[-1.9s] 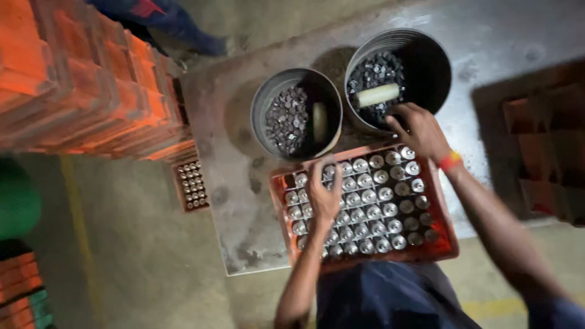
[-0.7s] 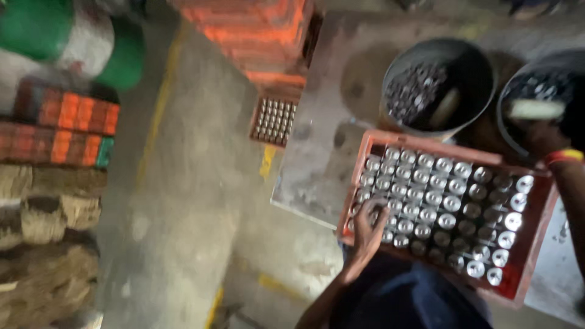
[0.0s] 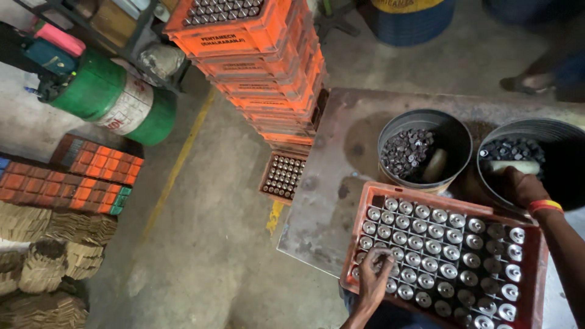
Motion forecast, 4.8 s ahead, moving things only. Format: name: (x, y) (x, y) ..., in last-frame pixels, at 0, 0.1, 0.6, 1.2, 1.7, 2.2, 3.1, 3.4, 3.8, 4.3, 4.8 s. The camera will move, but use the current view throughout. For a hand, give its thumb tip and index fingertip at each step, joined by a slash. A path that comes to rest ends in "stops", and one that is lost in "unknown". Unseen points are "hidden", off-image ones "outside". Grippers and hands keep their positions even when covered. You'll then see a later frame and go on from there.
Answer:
handful of small black caps: hidden hidden hidden hidden (426, 271) (417, 268) (415, 275) (436, 282) (437, 291) (416, 283) (432, 291)
left hand: (392, 258)/(390, 254) (390, 260)/(388, 255) (400, 246)/(417, 249) (429, 254)/(449, 257) (419, 252)/(435, 255) (409, 248)/(427, 246) (408, 255)/(421, 265) (438, 267)/(446, 270) (440, 270)/(449, 275) (416, 264)/(428, 268) (434, 273)/(445, 275)
right hand: (497, 170)/(502, 164) (500, 166)/(506, 161) (491, 209)/(476, 210) (421, 272)/(423, 264) (466, 260)/(471, 246) (500, 265)/(505, 256) (531, 258)/(524, 241) (489, 281)/(492, 264) (474, 275)/(475, 266) (507, 253)/(501, 236) (458, 287)/(457, 274)

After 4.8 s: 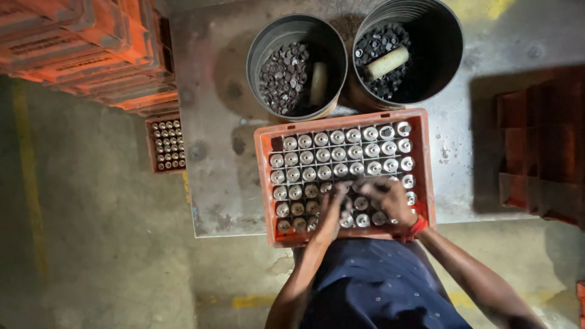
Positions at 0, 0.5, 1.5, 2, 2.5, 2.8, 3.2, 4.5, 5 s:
handful of small black caps: (345, 205) (333, 203) (335, 202) (331, 201) (342, 207) (332, 209) (336, 202) (347, 204) (351, 202)
left hand: (342, 189)/(351, 185) (330, 188)/(339, 186) (332, 185)/(342, 189) (329, 184)/(333, 185) (345, 191)/(352, 190) (331, 191)/(333, 192) (337, 187)/(346, 187) (351, 190)/(357, 192) (347, 193)/(351, 187)
right hand: (363, 192)/(359, 181) (390, 159)/(383, 146) (371, 182)/(371, 171) (397, 156)/(392, 141) (356, 202)/(354, 193) (399, 174)/(391, 163) (387, 180)/(385, 160) (409, 176)/(410, 156) (404, 197)/(396, 178)

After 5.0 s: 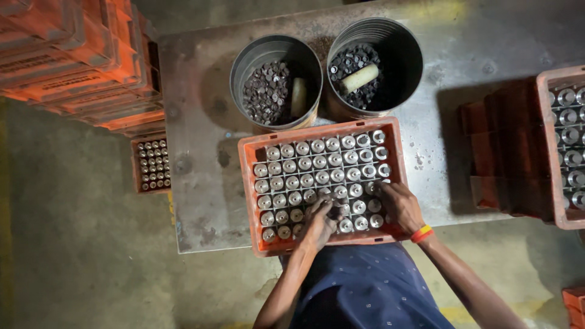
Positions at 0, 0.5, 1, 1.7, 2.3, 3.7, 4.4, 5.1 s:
handful of small black caps: (334, 211) (346, 219) (333, 220) (335, 228) (324, 205) hidden (325, 225) (336, 227)
left hand: (329, 202)/(333, 197) (341, 205)/(349, 201) (330, 206)/(334, 205) (334, 212)/(342, 214) (330, 189)/(333, 191) (327, 202)/(343, 202) (321, 209)/(328, 215) (334, 214)/(340, 219)
right hand: (383, 204)/(375, 186) (362, 218)/(361, 200) (388, 201)/(382, 187) (383, 218)/(382, 203) (390, 183)/(392, 174) (328, 220)/(330, 213) (373, 217)/(369, 201) (376, 240)/(373, 223)

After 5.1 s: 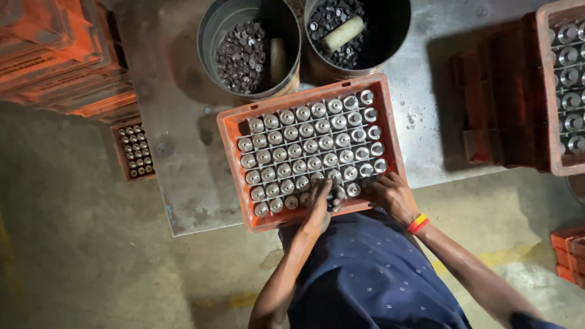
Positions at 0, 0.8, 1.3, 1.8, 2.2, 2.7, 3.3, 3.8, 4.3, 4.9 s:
handful of small black caps: (332, 195) (333, 192) (337, 194) (328, 196) (329, 198) (329, 193) (338, 191) (318, 191) (325, 187) (309, 182)
left hand: (328, 181)/(335, 185) (329, 181)/(340, 179) (342, 182)/(347, 178) (320, 181)/(332, 183) (325, 180)/(334, 190) (325, 176)/(334, 176) (340, 179)/(344, 171) (313, 174)/(324, 178) (315, 168)/(329, 164) (283, 167)/(314, 150)
right hand: (372, 203)/(368, 187) (394, 191)/(388, 183) (391, 190)/(382, 173) (368, 199)/(363, 184) (359, 198)/(352, 186) (361, 178)/(365, 166) (346, 189)/(344, 172) (356, 166)/(347, 153) (351, 164)/(349, 156) (345, 152)/(343, 134)

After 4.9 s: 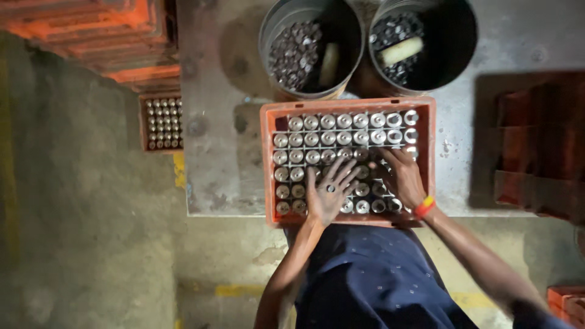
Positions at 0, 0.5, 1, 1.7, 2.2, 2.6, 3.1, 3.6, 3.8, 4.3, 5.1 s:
handful of small black caps: hidden hidden hidden hidden hidden (346, 184) (328, 189) (333, 183) (341, 184) (322, 185) (333, 196)
left hand: (309, 168)/(342, 158) (307, 170)/(341, 158) (300, 174)/(334, 160) (292, 170)/(323, 156) (319, 170)/(344, 166) (334, 173)/(351, 169) (322, 175)/(331, 175) (329, 167)/(339, 161) (337, 170)/(337, 157) (317, 170)/(323, 172) (327, 175)/(341, 178)
right hand: (374, 166)/(376, 149) (381, 154)/(387, 144) (383, 153)/(376, 141) (376, 84)/(370, 78) (401, 94)/(398, 102) (339, 192)/(340, 184) (381, 128)/(373, 117) (378, 124)/(376, 109) (353, 167)/(349, 152) (368, 124)/(360, 113) (353, 174)/(350, 167)

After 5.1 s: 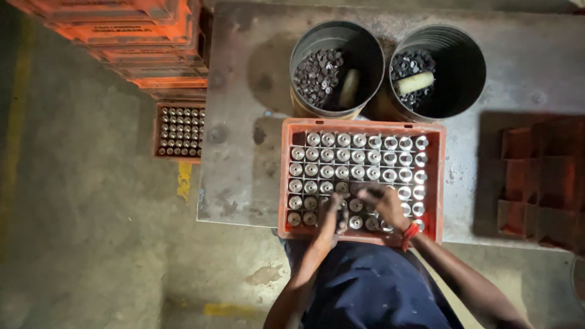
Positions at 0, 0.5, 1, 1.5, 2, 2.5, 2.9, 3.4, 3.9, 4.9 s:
handful of small black caps: (340, 217) (332, 212) (334, 216) (335, 211) (347, 224) (338, 218) (355, 221) (338, 222) (358, 233) (339, 232)
left hand: (336, 195)/(348, 200) (326, 192)/(333, 198) (329, 201)/(342, 198) (330, 194)/(339, 200) (349, 208)/(354, 209) (336, 203)/(342, 203) (355, 206)/(358, 200) (336, 208)/(343, 212) (360, 222)/(365, 210) (337, 212)/(347, 215)
right hand: (362, 196)/(358, 189) (369, 166)/(368, 157) (376, 184)/(376, 176) (377, 185)/(368, 164) (364, 207)/(367, 204) (373, 203)/(366, 190) (364, 211)/(362, 204) (376, 227)/(373, 206) (369, 224)/(362, 216) (361, 230)/(360, 221)

